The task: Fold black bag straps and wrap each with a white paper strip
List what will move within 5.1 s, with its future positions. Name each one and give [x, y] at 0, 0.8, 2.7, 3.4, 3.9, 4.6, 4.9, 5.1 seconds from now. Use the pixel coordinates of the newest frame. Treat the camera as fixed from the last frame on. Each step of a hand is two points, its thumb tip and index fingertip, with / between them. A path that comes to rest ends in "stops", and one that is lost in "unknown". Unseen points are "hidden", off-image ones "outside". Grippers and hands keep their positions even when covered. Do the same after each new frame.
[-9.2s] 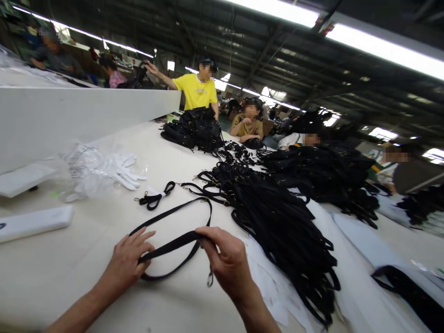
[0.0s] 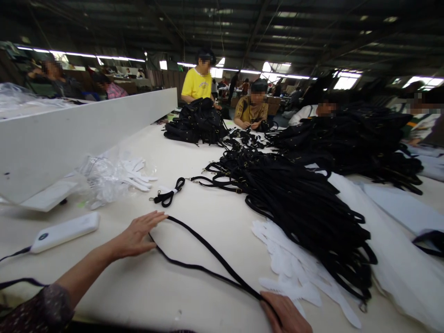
black bag strap with metal clips: [225, 266] [227, 285] [215, 299] [216, 294] [184, 255] [187, 267] [187, 265] [191, 270]
left hand: [156, 242]/[166, 216] [210, 271]/[214, 275] [202, 285]/[202, 293] [200, 285]/[206, 287] [204, 278]/[208, 280] [177, 260]/[185, 262] [177, 259]/[180, 264] [180, 262]/[186, 266]
right hand: [265, 306]/[262, 292] [268, 314]/[260, 302] [225, 240]/[212, 232] [257, 263]/[251, 253] [204, 255]/[194, 254] [202, 282]/[196, 264] [209, 280]/[196, 267] [202, 287]/[194, 271]

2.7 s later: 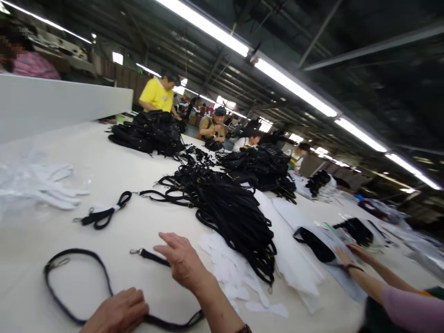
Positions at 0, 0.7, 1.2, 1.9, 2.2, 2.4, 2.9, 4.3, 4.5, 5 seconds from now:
black bag strap with metal clips: [156, 322] [158, 317] [121, 283] [123, 297] [124, 295] [128, 299] [134, 290] stops
left hand: [141, 313]/[140, 322] [139, 313]/[145, 314] [145, 304]/[149, 304] [109, 293]/[120, 292] [109, 291]/[112, 297] [114, 293]/[122, 297] [116, 293]/[127, 290] [120, 286]/[127, 281] stops
right hand: [172, 254]/[160, 248] [200, 270]/[196, 262] [146, 276]/[135, 278] [141, 310]/[135, 291] [150, 305]/[135, 294] [140, 316]/[132, 299] [152, 291]/[140, 289] [151, 291]/[146, 279] [176, 280]/[172, 272] [166, 312]/[156, 310]

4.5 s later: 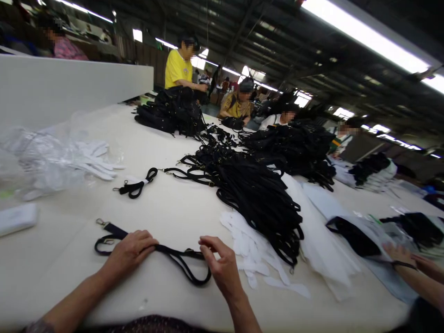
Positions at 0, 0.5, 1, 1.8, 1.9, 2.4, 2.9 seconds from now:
black bag strap with metal clips: [165, 250] [165, 250] [161, 246] [142, 243] [139, 246] [130, 248] [124, 246]
left hand: [154, 247]/[158, 245] [155, 247]/[158, 245] [156, 242]/[160, 243] [136, 232]/[140, 234] [135, 233]/[139, 235] [133, 230]/[139, 229] [114, 265]/[128, 225]
right hand: [201, 250]/[197, 242] [192, 274]/[183, 271] [182, 249]/[167, 252] [156, 247]/[159, 244] [153, 248]/[156, 245] [139, 247]/[141, 242] [141, 245]/[143, 243]

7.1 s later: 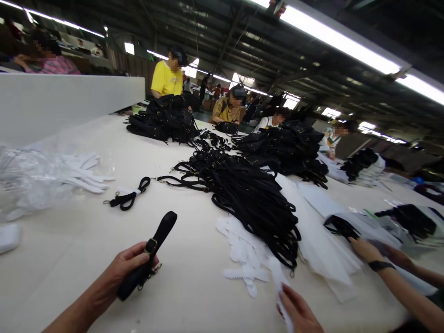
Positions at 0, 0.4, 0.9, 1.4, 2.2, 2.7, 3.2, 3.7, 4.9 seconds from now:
black bag strap with metal clips: [148, 253] [162, 270] [162, 264] [156, 262] [154, 264] [159, 260] [158, 261] [156, 263] [153, 263]
white paper strip: hidden [169, 268] [169, 285] [156, 285] [152, 267] [158, 267] [155, 270] [151, 272] [150, 265]
left hand: [150, 252]/[156, 249] [159, 271]/[160, 238] [159, 268]/[162, 261] [151, 268]/[158, 255] [148, 273]/[151, 252] [149, 278]/[155, 256] unknown

